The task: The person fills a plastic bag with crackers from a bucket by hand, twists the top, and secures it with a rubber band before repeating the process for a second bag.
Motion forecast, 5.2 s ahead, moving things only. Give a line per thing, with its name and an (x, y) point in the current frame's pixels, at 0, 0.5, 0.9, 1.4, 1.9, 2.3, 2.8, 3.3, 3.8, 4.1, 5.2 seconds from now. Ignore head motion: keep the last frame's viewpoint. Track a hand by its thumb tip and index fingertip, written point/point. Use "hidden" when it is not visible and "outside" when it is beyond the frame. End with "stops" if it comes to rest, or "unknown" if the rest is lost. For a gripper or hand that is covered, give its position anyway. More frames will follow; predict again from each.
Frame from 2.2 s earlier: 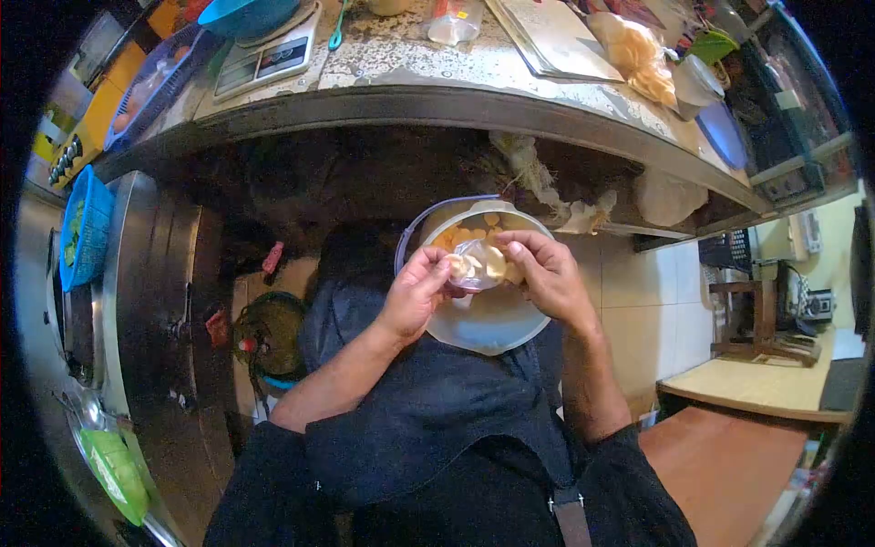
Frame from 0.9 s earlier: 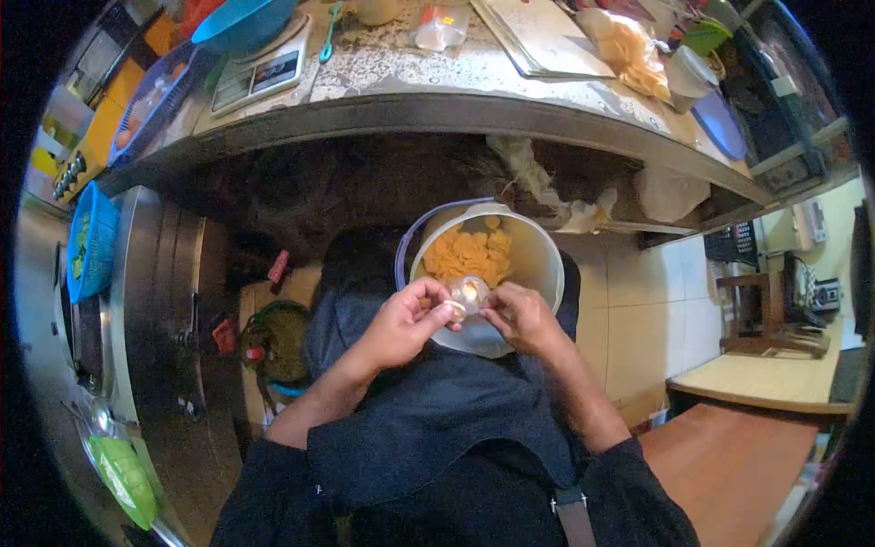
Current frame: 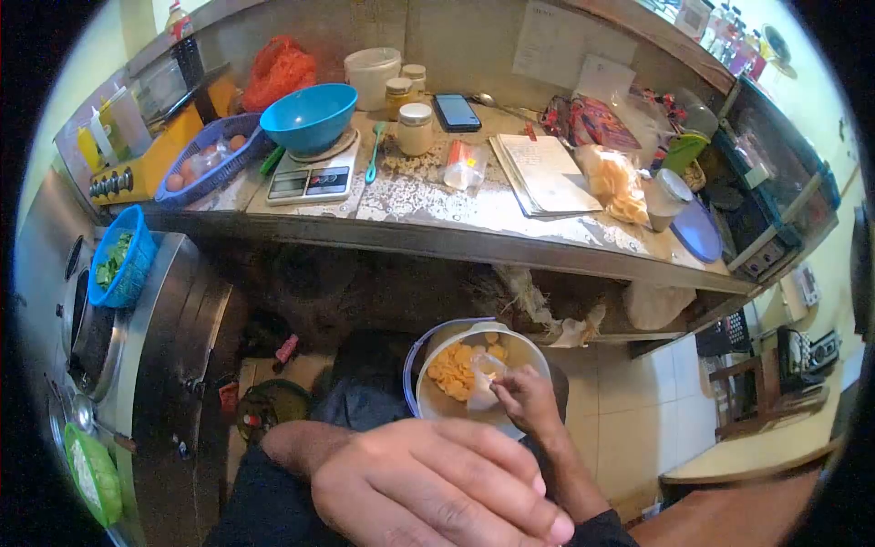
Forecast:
clear plastic bag of crackers: (484, 380) (488, 381) (482, 402) (484, 388) (463, 373) (461, 334) (439, 355) (413, 363) (486, 374) (498, 386) (487, 418)
left hand: outside (496, 405)/(489, 356) (487, 417)/(493, 399) (501, 379)/(503, 384) (461, 384)/(481, 360) (453, 408)/(463, 370) (484, 399)/(498, 381) (458, 398)/(491, 398) (463, 420)/(456, 411) (473, 405)/(466, 396) (491, 388)/(494, 385)
right hand: (496, 388)/(501, 384) (498, 399)/(506, 392) (483, 405)/(487, 366) (517, 310)/(516, 304) (497, 367)/(480, 309) (493, 352)/(492, 331) (474, 400)/(468, 390) (472, 399)/(468, 414) (481, 431)/(482, 420) (490, 410)/(494, 401) (499, 393)/(503, 386)

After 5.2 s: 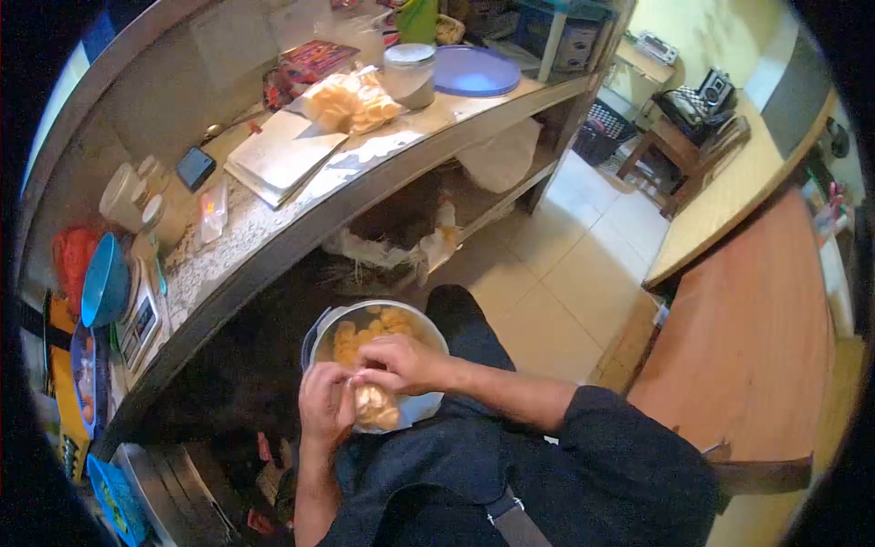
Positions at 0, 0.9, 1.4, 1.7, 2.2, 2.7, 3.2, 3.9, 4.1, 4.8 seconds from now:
clear plastic bag of crackers: (373, 406) (361, 386) (384, 409) (379, 389) (392, 395) (391, 264) (334, 103) (351, 95) stops
packet of plastic bags with red label: (212, 215) (212, 215) (212, 215) (212, 215) (212, 215) (212, 215) (212, 215) (197, 212) (192, 207) (198, 211)
left hand: (353, 380)/(350, 376) (342, 376)/(338, 369) (357, 392)/(346, 386) (343, 387)/(335, 381) (343, 397)/(332, 395) (252, 357)/(228, 340) (203, 243)/(190, 231) (199, 233)/(199, 229) (203, 230)/(190, 223) (211, 212)/(208, 200)
right hand: (363, 379)/(365, 368) (348, 381)/(350, 373) (358, 380)/(352, 384) (353, 382)/(345, 377) (342, 384)/(348, 388) (341, 255)/(338, 247) (282, 131)/(268, 109) (209, 224)/(212, 209) (207, 221)/(221, 206) (219, 206)/(216, 189)

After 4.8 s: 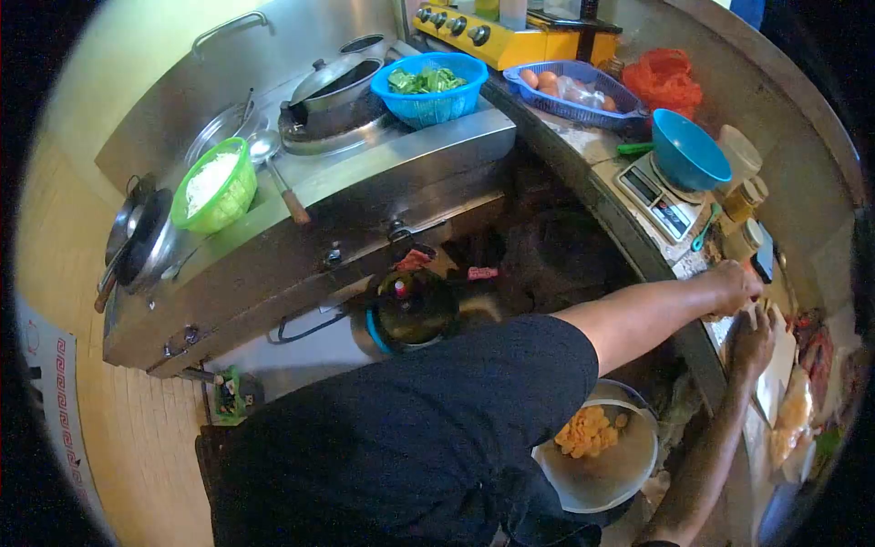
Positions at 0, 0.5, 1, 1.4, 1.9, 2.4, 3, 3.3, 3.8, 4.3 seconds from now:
clear plastic bag: hidden hidden (741, 316) (745, 315) (729, 398) (626, 491) (580, 485) (580, 471) (546, 481) (551, 469)
left hand: (746, 302)/(753, 297) (748, 309)/(754, 293) (743, 303)/(744, 292) (745, 299)/(743, 292) (743, 294)/(739, 289) (679, 444)/(691, 429) (574, 499)/(589, 483) (569, 467)/(582, 461) (549, 466)/(553, 464) (558, 458)/(557, 456)
right hand: (752, 315)/(761, 308) (745, 317)/(752, 316) (744, 318)/(749, 320) (738, 329)/(745, 328) (738, 431)/(735, 429) (637, 526)/(648, 521) (580, 494)/(595, 485) (619, 482)/(631, 475) (599, 397)/(600, 396) (610, 415)/(608, 415)

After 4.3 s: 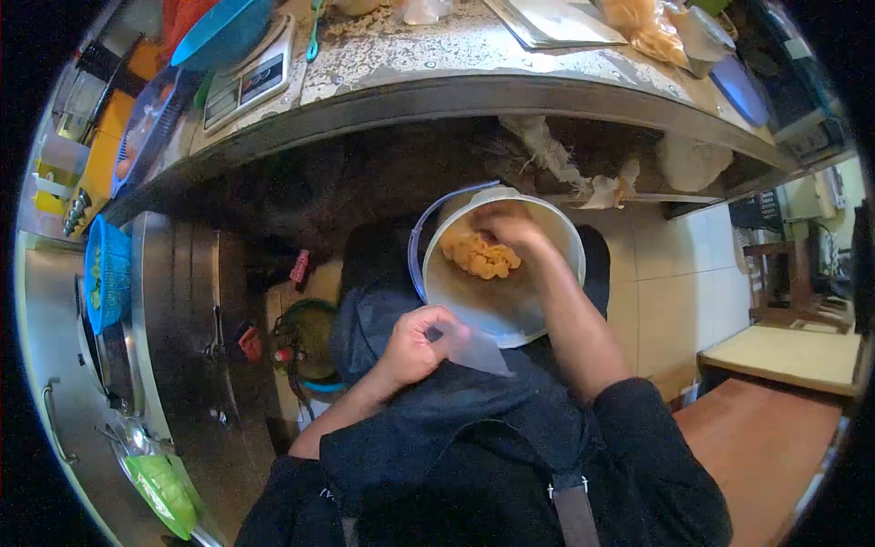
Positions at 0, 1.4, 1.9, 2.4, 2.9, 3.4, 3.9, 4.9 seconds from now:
clear plastic bag: (472, 349) (521, 275) (518, 277) (528, 261) (497, 307) (472, 290) (498, 273) (494, 259)
left hand: (463, 335)/(461, 333) (483, 291)/(488, 273) (443, 279)/(446, 241) (442, 276)/(433, 248) (480, 315)/(478, 319) (475, 297)/(475, 299) (495, 281)/(500, 268) (500, 266)/(502, 247)
right hand: (472, 226)/(475, 225) (582, 246)/(572, 261) (595, 248)/(593, 259) (582, 266)/(591, 269) (503, 330)/(521, 334) (488, 286)/(492, 254) (470, 264)/(472, 240) (518, 306)/(512, 300)

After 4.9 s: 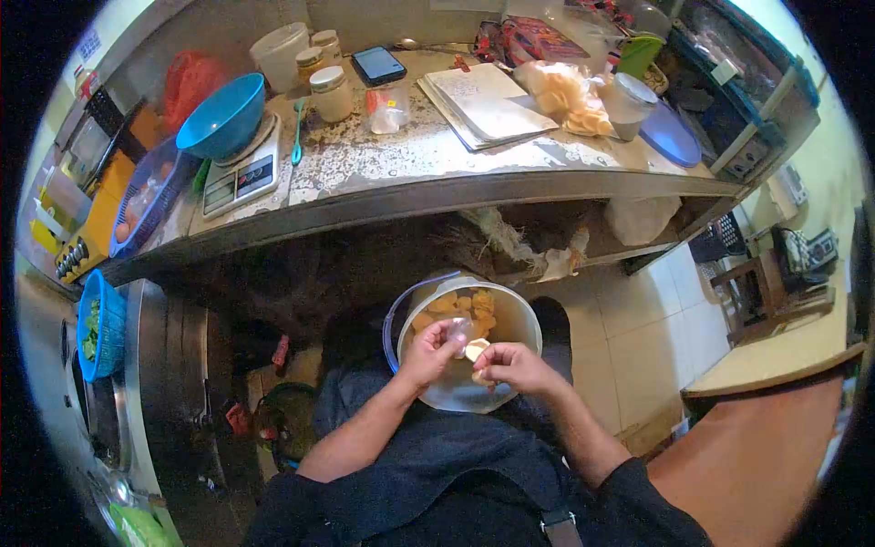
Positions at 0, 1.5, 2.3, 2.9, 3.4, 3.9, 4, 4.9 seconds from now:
handful of crackers: hidden hidden hidden hidden (492, 342) (473, 343) (478, 342) (485, 337)
left hand: (463, 340)/(464, 324) (471, 350)/(469, 337) (455, 338)/(448, 335) (451, 327)/(448, 329) (446, 323)/(445, 318) (462, 340)/(459, 325) (463, 342)/(459, 330) (457, 338)/(450, 325)
right hand: (482, 372)/(476, 368) (469, 360)/(471, 339) (453, 318)/(457, 308) (427, 343)/(424, 336) (496, 334)/(494, 328) (483, 332)/(473, 322) (477, 344)/(472, 325) (475, 341)/(479, 337)

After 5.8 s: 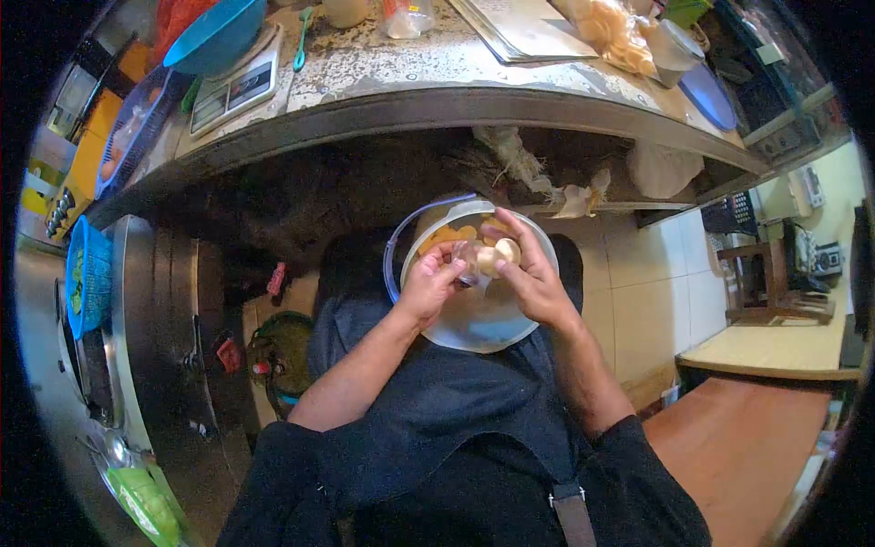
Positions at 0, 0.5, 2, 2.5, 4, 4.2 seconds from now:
clear plastic bag: (469, 263) (463, 265) (453, 263) (464, 264) (450, 266) (447, 262)
pale round cracker: hidden hidden hidden (489, 231) (517, 257) (580, 460)
left hand: (463, 259)/(468, 244) (459, 256)/(463, 243) (441, 247)/(441, 247) (449, 250)/(454, 244) (450, 257)/(445, 251) (445, 253)/(442, 245)
right hand: (501, 260)/(500, 215) (486, 265)/(481, 218) (483, 270)/(487, 260) (492, 234)/(486, 225) (518, 270)/(528, 245) (616, 453)/(614, 433)

